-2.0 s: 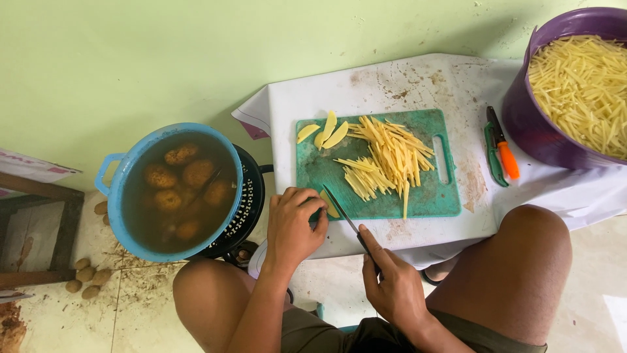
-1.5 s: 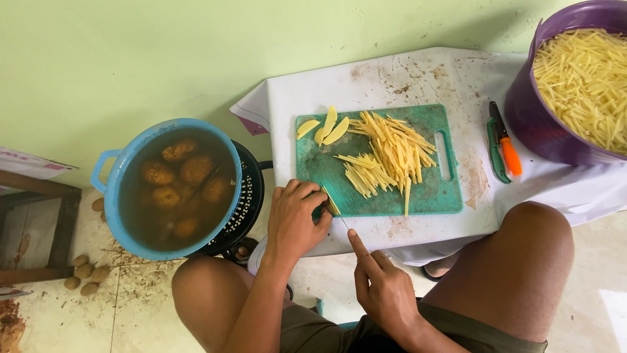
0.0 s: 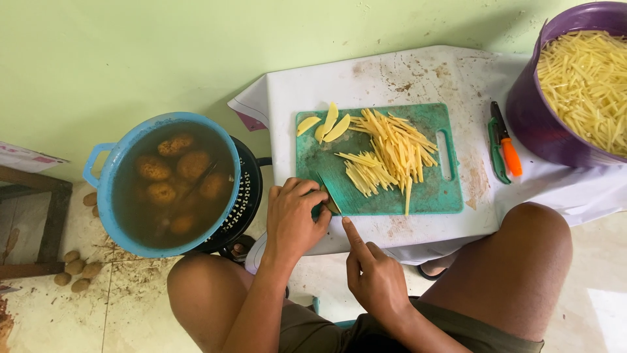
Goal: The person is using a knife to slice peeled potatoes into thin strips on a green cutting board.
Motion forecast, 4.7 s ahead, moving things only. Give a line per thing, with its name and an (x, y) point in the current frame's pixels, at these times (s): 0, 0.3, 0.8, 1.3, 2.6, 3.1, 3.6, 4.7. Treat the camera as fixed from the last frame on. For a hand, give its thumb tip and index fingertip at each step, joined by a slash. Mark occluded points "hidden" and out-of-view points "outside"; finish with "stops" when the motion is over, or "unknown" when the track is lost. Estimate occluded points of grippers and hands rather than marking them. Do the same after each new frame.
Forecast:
black-handled kitchen knife: (344, 218) (355, 234) (349, 229) (346, 229) (355, 238) (358, 221) (346, 226) (348, 232)
right hand: (357, 256)/(349, 219) (372, 274)/(363, 236) (364, 267)/(355, 230) (360, 270)/(352, 232) (372, 277)/(363, 241) (371, 257)/(365, 221) (362, 264)/(353, 227) (362, 269)/(354, 233)

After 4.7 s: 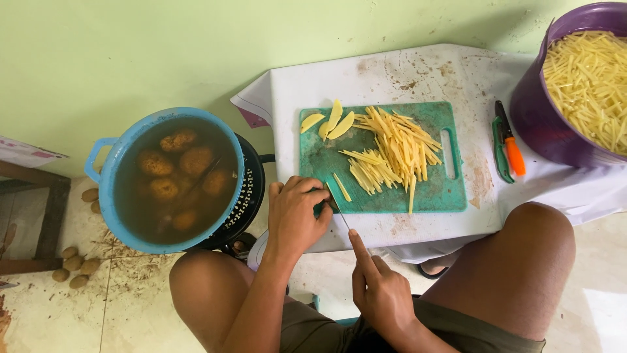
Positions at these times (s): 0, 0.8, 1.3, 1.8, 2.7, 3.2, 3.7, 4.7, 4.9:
black-handled kitchen knife: (350, 229) (362, 231) (349, 231) (350, 232) (347, 224) (350, 226) (354, 218) (344, 222) (342, 217)
right hand: (363, 267)/(356, 230) (376, 268)/(369, 232) (365, 271)/(357, 233) (365, 272)/(357, 234) (361, 263)/(354, 226) (363, 264)/(358, 227) (367, 254)/(360, 219) (356, 261)/(352, 223) (354, 256)/(349, 219)

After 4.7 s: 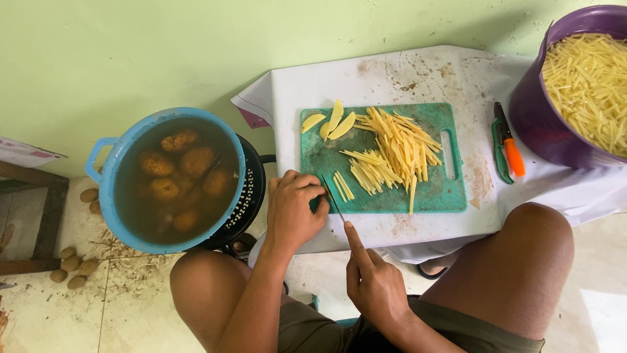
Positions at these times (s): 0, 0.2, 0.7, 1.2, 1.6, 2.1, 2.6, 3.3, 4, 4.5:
black-handled kitchen knife: (345, 222) (343, 217) (348, 221) (366, 227) (350, 234) (377, 217) (395, 214) (392, 218) (358, 222) (355, 223)
peeled potato slice: (312, 121) (312, 121) (312, 121) (312, 121) (312, 121) (312, 121) (317, 120) (312, 153) (336, 196) (335, 197)
left hand: (322, 200)/(324, 194) (323, 199)/(324, 193) (324, 199)/(324, 193) (325, 200)/(327, 198) (298, 193)/(306, 183) (305, 185)/(307, 177) (313, 128)/(312, 127) (307, 164)/(308, 151) (329, 195)/(324, 194) (322, 202)/(330, 199)
right hand: (357, 261)/(353, 223) (355, 256)/(350, 218) (362, 258)/(356, 221) (381, 264)/(373, 228) (372, 268)/(357, 237) (394, 253)/(384, 220) (406, 249)/(404, 216) (404, 252)/(400, 217) (372, 259)/(365, 224) (369, 259)/(361, 223)

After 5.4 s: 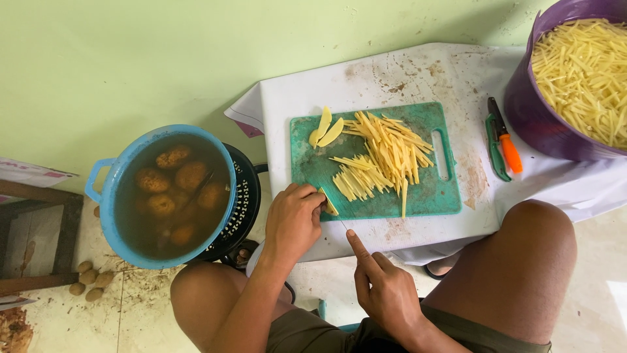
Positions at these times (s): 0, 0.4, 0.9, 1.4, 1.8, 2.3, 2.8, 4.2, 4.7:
black-handled kitchen knife: (347, 229) (346, 231) (347, 229) (347, 229) (345, 226) (353, 236) (340, 216) (348, 231) (344, 225)
right hand: (364, 267)/(352, 230) (364, 268)/(352, 231) (364, 267)/(353, 231) (365, 267)/(354, 230) (361, 263)/(352, 225) (369, 274)/(359, 236) (355, 255)/(346, 217) (365, 270)/(354, 233) (359, 262)/(350, 227)

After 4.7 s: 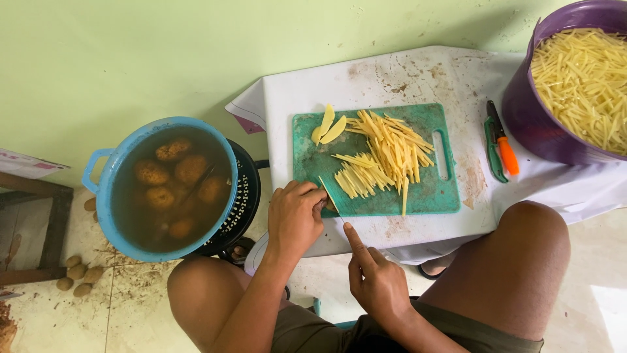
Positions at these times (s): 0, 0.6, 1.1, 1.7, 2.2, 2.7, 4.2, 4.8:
black-handled kitchen knife: (345, 223) (345, 222) (352, 227) (348, 228) (346, 227) (349, 233) (337, 211) (346, 223)
right hand: (359, 259)/(351, 224) (359, 258)/(351, 222) (367, 263)/(360, 227) (363, 266)/(354, 230) (361, 265)/(353, 228) (364, 271)/(356, 234) (352, 247)/(344, 212) (360, 260)/(353, 225)

